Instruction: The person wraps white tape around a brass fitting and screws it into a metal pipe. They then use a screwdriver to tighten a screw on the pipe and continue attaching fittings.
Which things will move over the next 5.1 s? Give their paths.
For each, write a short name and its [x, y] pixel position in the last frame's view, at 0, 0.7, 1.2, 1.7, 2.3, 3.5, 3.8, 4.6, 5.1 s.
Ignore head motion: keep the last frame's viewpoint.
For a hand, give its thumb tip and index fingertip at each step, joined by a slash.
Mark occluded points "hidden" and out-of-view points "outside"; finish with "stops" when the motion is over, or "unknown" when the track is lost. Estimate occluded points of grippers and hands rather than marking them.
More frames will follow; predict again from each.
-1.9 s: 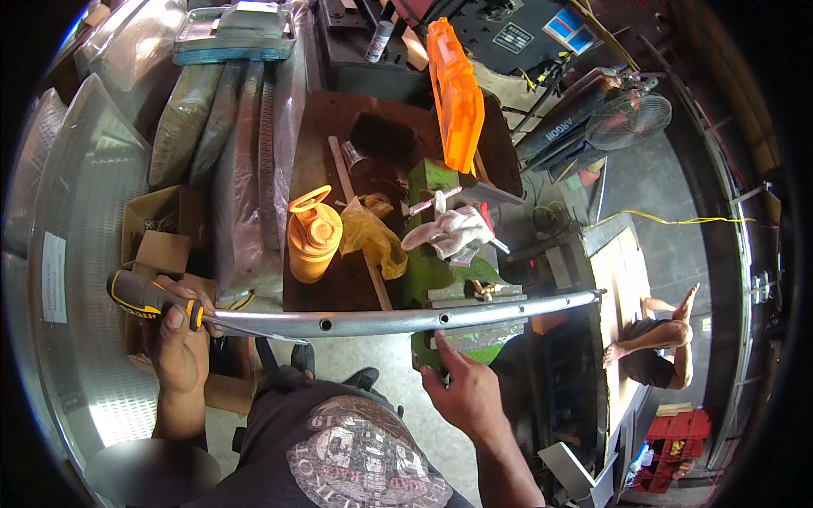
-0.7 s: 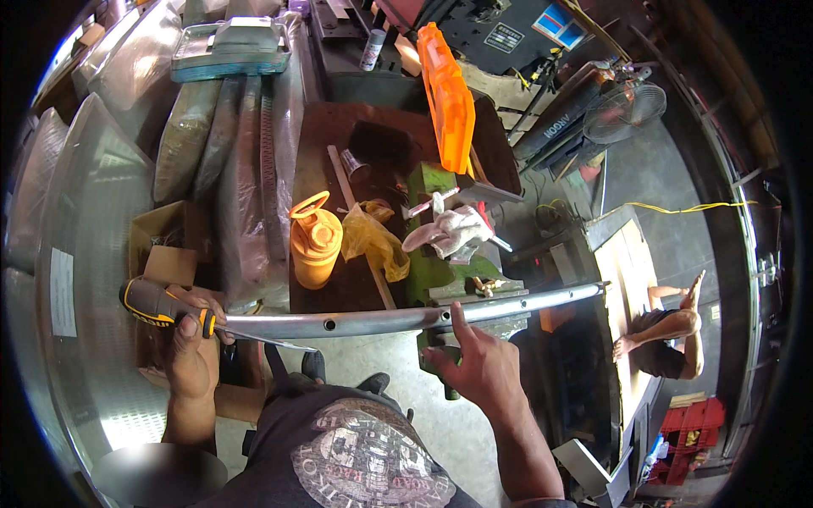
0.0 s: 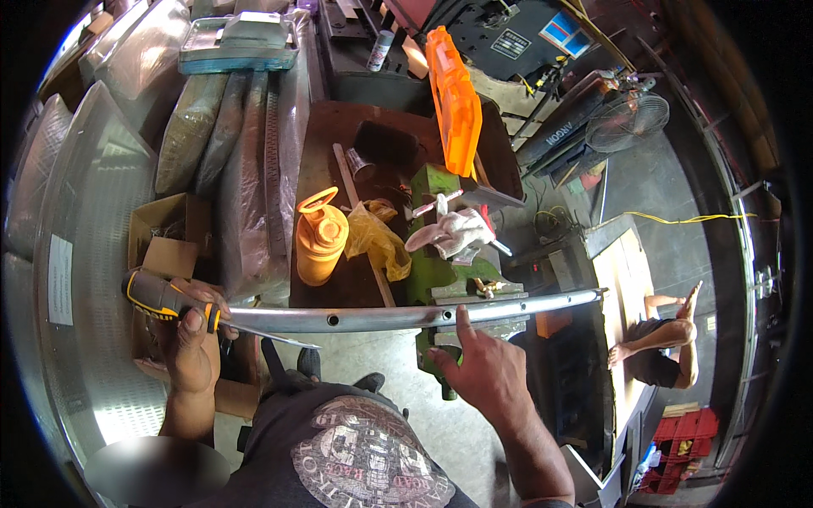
yellow and black screwdriver: [208, 315] [208, 315] [211, 314] [170, 226] [301, 199] hidden hidden hidden hidden
left hand: [188, 316]/[201, 298] [191, 316]/[202, 296] [191, 313]/[203, 294] [161, 221]/[167, 221] [307, 201]/[301, 203] [273, 197]/[272, 183] [155, 241]/[151, 233] [372, 419]/[360, 415] [496, 360]/[490, 347]
right hand: [432, 355]/[463, 308] [470, 337]/[458, 311] [434, 351]/[457, 310] [440, 371]/[462, 333] [475, 395]/[491, 374] [478, 356]/[475, 352] [462, 346]/[458, 344] [484, 303]/[485, 296] [483, 359]/[482, 350]

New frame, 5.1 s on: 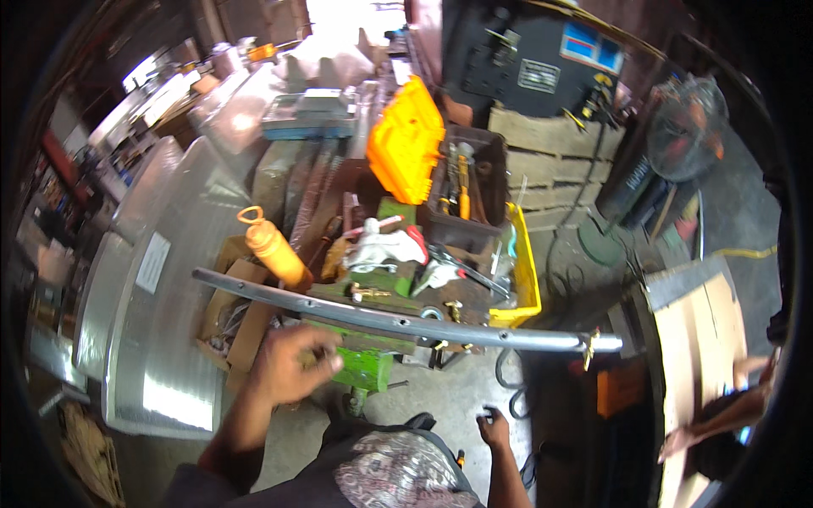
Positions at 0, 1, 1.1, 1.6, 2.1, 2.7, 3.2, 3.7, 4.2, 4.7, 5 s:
silver adjustable wrench: [467, 271] [463, 277] [463, 274] [505, 280] [609, 289] [580, 302] [598, 304] [600, 301] [596, 298] stops
left hand: [336, 360]/[333, 344] [448, 271]/[452, 266] [446, 265]/[449, 262] [465, 279]/[472, 265] [593, 369]/[601, 324] [574, 367]/[557, 328] [588, 345]/[572, 316] [590, 343]/[574, 316] [586, 346]/[574, 318] [584, 346]/[567, 320] [583, 345]/[566, 320]
right hand: [478, 418]/[485, 409] outside [477, 507]/[479, 507] [641, 351]/[644, 334] [610, 300]/[595, 279] [592, 310]/[575, 297] [597, 317]/[574, 313] [595, 317]/[577, 321] [586, 314]/[572, 316] stops

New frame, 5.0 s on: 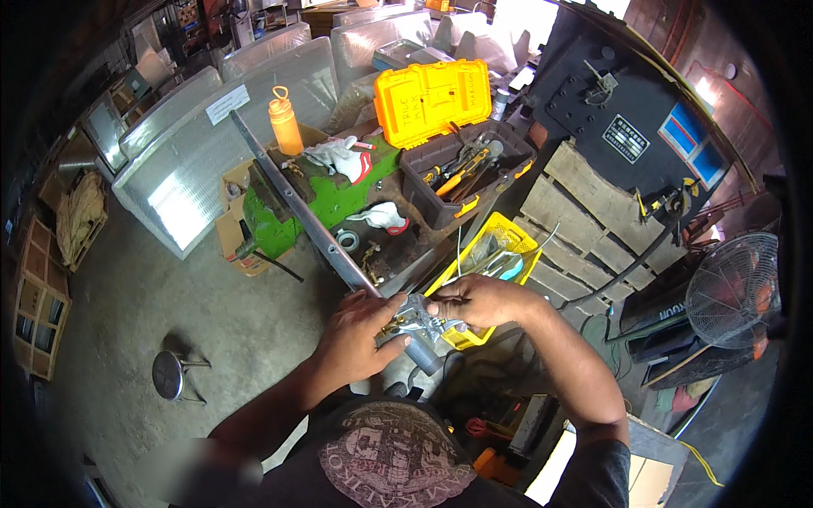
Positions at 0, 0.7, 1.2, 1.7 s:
silver adjustable wrench: [466, 315] [466, 312] [469, 320] [475, 354]
left hand: [405, 339]/[403, 296] [397, 342]/[396, 303] [394, 341]/[398, 305] [379, 342]/[382, 302]
right hand: [428, 308]/[433, 311] [419, 323]/[426, 316] [414, 329]/[427, 323] [484, 374]/[482, 351]

